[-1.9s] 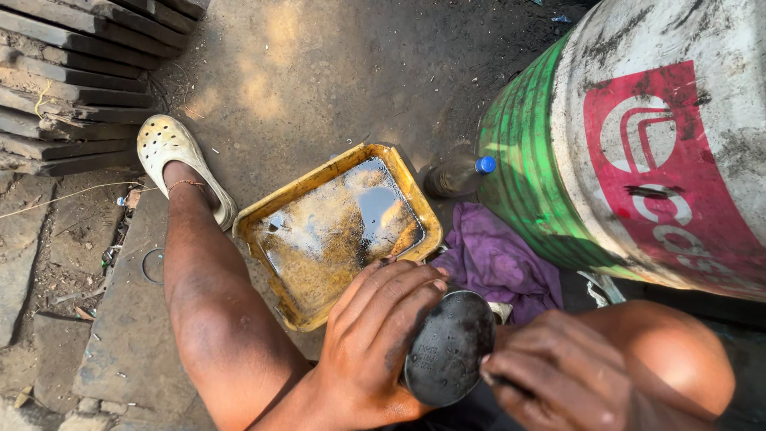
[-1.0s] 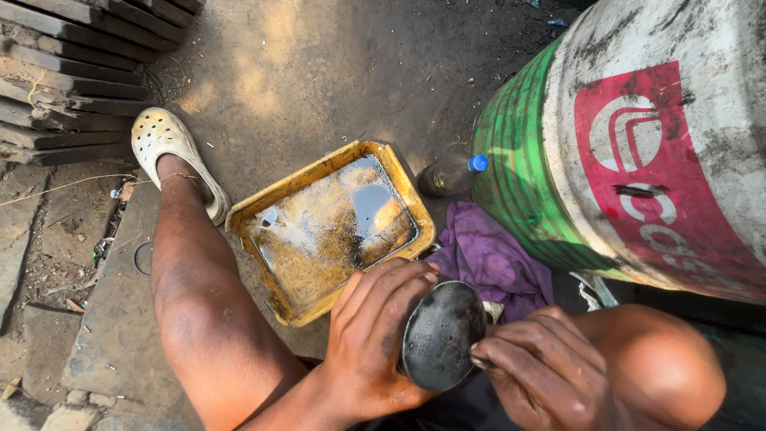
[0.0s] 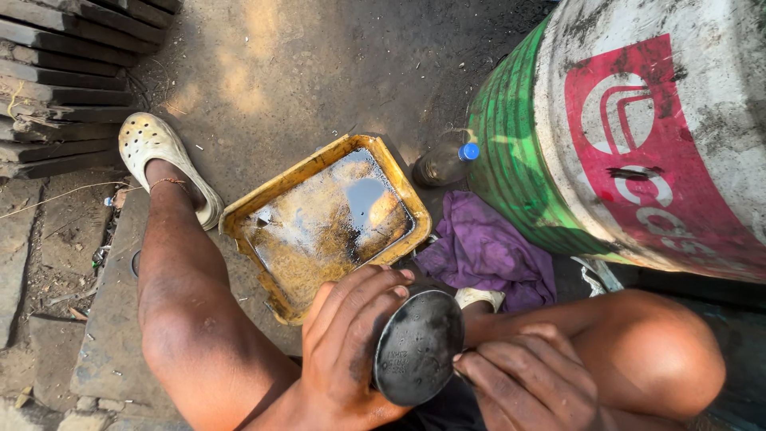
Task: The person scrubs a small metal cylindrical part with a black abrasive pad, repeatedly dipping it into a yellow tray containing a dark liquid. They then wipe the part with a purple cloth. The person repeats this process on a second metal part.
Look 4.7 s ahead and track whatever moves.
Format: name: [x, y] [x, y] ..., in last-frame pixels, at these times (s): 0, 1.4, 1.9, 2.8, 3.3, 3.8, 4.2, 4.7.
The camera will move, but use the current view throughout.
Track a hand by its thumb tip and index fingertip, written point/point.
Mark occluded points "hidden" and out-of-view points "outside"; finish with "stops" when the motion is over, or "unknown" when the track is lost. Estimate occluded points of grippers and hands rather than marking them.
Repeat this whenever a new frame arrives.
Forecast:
metal cylindrical piston: [418, 347] [410, 355] [422, 357] [431, 348] [426, 338] [431, 338] [423, 321] [430, 335]
left hand: [434, 369]/[396, 292] [429, 367]/[381, 306] [440, 355]/[399, 304] [447, 360]/[412, 303] [460, 364]/[404, 285] [455, 365]/[420, 288] [452, 346]/[409, 280] [455, 371]/[420, 289]
right hand: [474, 355]/[472, 346] [474, 355]/[467, 346] [486, 357]/[475, 345] [471, 340]/[461, 335] [472, 362]/[457, 352] [461, 339]/[450, 325] [457, 351]/[443, 338] [451, 338]/[437, 318]

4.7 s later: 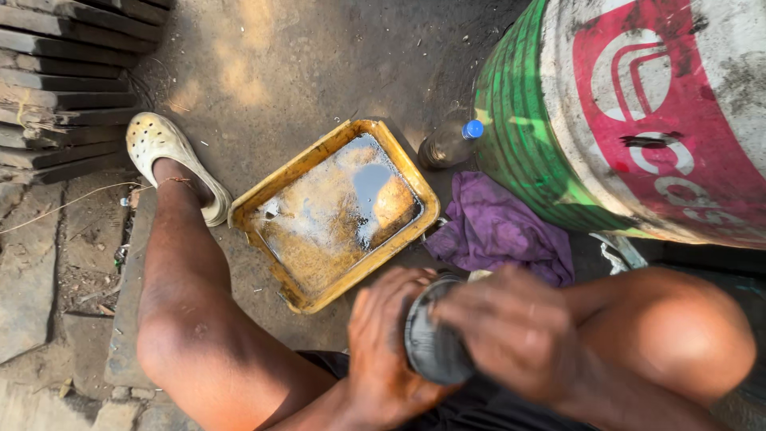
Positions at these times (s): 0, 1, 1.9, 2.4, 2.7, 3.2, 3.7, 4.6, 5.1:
metal cylindrical piston: [433, 332] [460, 333] [450, 340] [456, 335] [460, 335] [461, 344] [458, 330] [464, 369] [461, 359]
small black abrasive pad: hidden hidden hidden hidden hidden [460, 355] [487, 352] [541, 346] [519, 378]
left hand: [461, 366]/[419, 286] [481, 375]/[420, 285] [468, 370]/[447, 284] [458, 372]/[451, 287] [464, 378]/[454, 283] [461, 387]/[455, 288] [458, 378]/[448, 280] [470, 408]/[451, 314] [464, 386]/[455, 303]
right hand: [453, 334]/[436, 315] [490, 266]/[488, 263] [482, 363]/[474, 352] [456, 370]/[451, 356] [460, 374]/[452, 360] [470, 354]/[460, 347] [457, 363]/[447, 355] [539, 339]/[556, 314] [529, 369]/[514, 353]

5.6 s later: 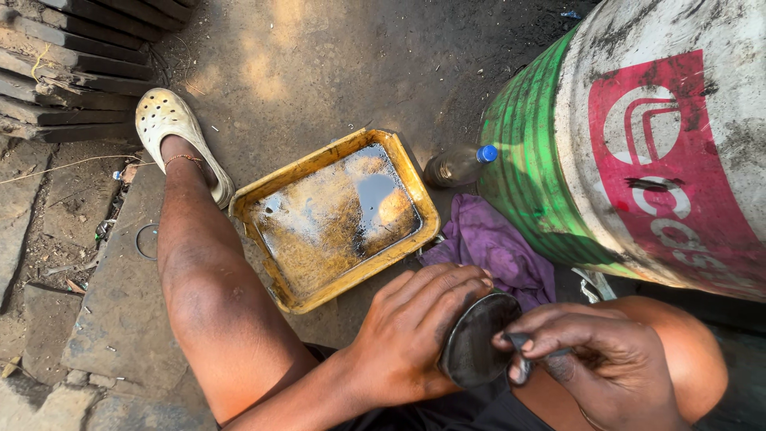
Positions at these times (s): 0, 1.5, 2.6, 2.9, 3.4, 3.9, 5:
metal cylindrical piston: [479, 340] [481, 331] [478, 324] [478, 334] [476, 342] [476, 342] [482, 341]
small black abrasive pad: [522, 345] [478, 340] [483, 354] [485, 364] hidden hidden hidden
left hand: [479, 372]/[484, 284] [481, 365]/[483, 275] [475, 361]/[480, 273] [479, 371]/[484, 282] [479, 383]/[487, 288] stops
right hand: [538, 361]/[526, 353] [501, 353]/[491, 339] [490, 353]/[493, 332] [491, 361]/[494, 344] [485, 375]/[490, 360] [477, 375]/[485, 354] [473, 356]/[483, 352]

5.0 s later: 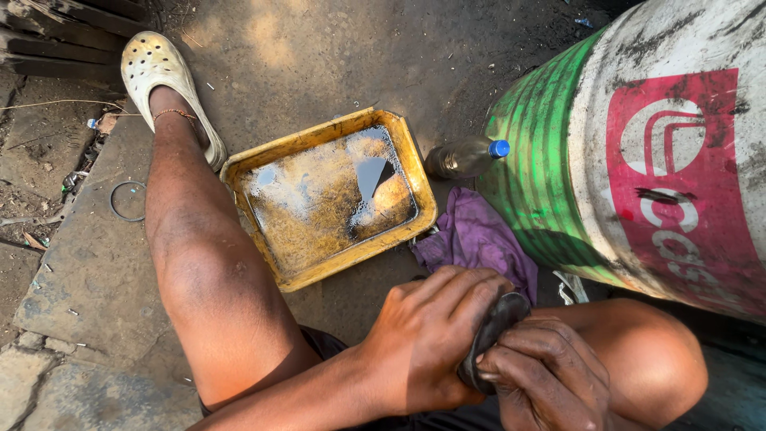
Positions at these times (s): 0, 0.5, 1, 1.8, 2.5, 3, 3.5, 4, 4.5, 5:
metal cylindrical piston: [492, 334] [488, 342] [488, 339] [490, 328] [480, 346] [487, 352] [481, 364] [479, 362] [475, 366] [475, 370]
left hand: [481, 381]/[503, 281] [483, 391]/[502, 283] [483, 393]/[503, 286] [484, 384]/[504, 277] [473, 406]/[503, 291] [472, 408]/[507, 292] [474, 392]/[504, 289] [473, 397]/[504, 288] [469, 403]/[500, 293] [471, 404]/[500, 290]
right hand: [481, 348]/[494, 345] [481, 343]/[496, 335] [488, 347]/[499, 338] [481, 352]/[486, 345] [480, 350]/[489, 342] [497, 366]/[511, 342] [487, 353]/[501, 339] [482, 368]/[492, 348] [478, 371]/[487, 349] [480, 352]/[492, 337]

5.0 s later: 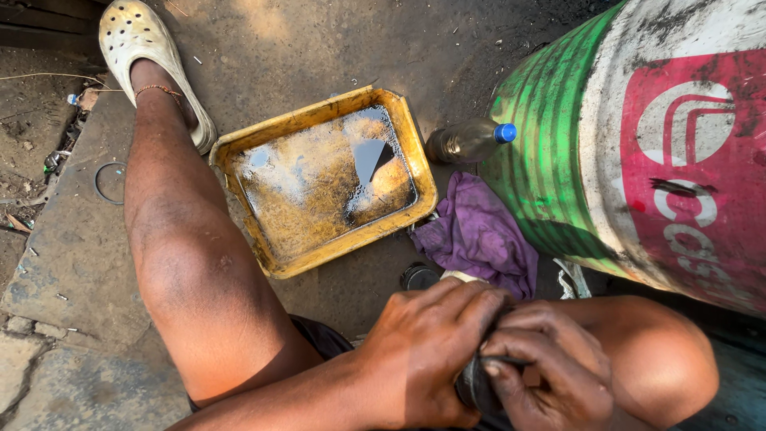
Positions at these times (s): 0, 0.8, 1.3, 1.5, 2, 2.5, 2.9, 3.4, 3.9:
metal cylindrical piston: [476, 375] [482, 355] [484, 336] [476, 342] [480, 365] [471, 344] [468, 347] [472, 320] [485, 319]
small black abrasive pad: [500, 360] [493, 338] [491, 335] [491, 333] [489, 330] [474, 348] [474, 343] [509, 260] [527, 218]
left hand: [471, 408]/[503, 292] [473, 406]/[494, 288] [468, 389]/[490, 277] [471, 397]/[492, 283] [472, 412]/[491, 289] [472, 389]/[486, 287] [463, 397]/[480, 284] [467, 377]/[475, 270] [483, 355]/[486, 261]
right hand: [482, 357]/[495, 342] [489, 336]/[497, 319] [485, 342]/[495, 328] [485, 341]/[487, 327] [487, 335]/[490, 320] [480, 341]/[482, 326] [479, 341]/[482, 331] [472, 344]/[473, 332] [529, 227]/[521, 211]

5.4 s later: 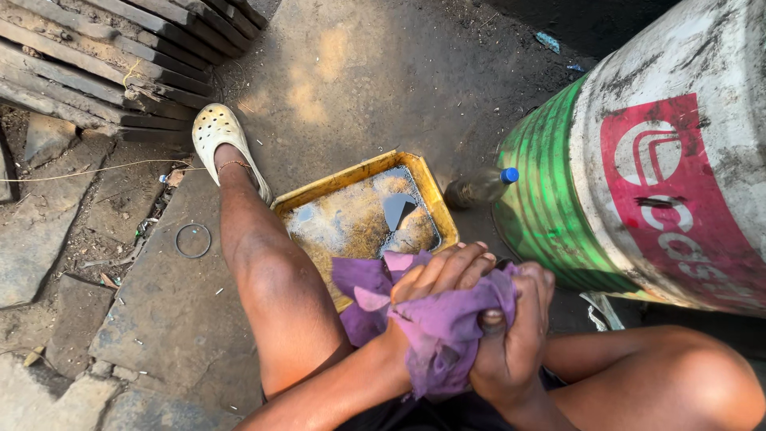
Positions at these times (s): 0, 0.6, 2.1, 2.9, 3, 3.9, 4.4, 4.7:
metal cylindrical piston: hidden [528, 381] [504, 329] [487, 259] [494, 262] [494, 284] [490, 292] [493, 299]
small black abrasive pad: hidden hidden [587, 253] [530, 240] [536, 241] [567, 278] [504, 318] [490, 323]
purple cloth: [437, 317] [503, 250] [528, 247] stops
left hand: [489, 313]/[493, 271] [514, 420]/[527, 336] [513, 385]/[489, 277] [530, 306]/[462, 218] [519, 305]/[468, 223] [501, 323]/[491, 232] [499, 339]/[492, 242] [499, 345]/[498, 253]
right hand: [491, 306]/[492, 286] [558, 177]/[584, 174] [586, 268]/[588, 231] [534, 241]/[516, 235] [537, 241]/[518, 234] [568, 278]/[572, 258] [508, 317]/[515, 301] [506, 318]/[502, 304]

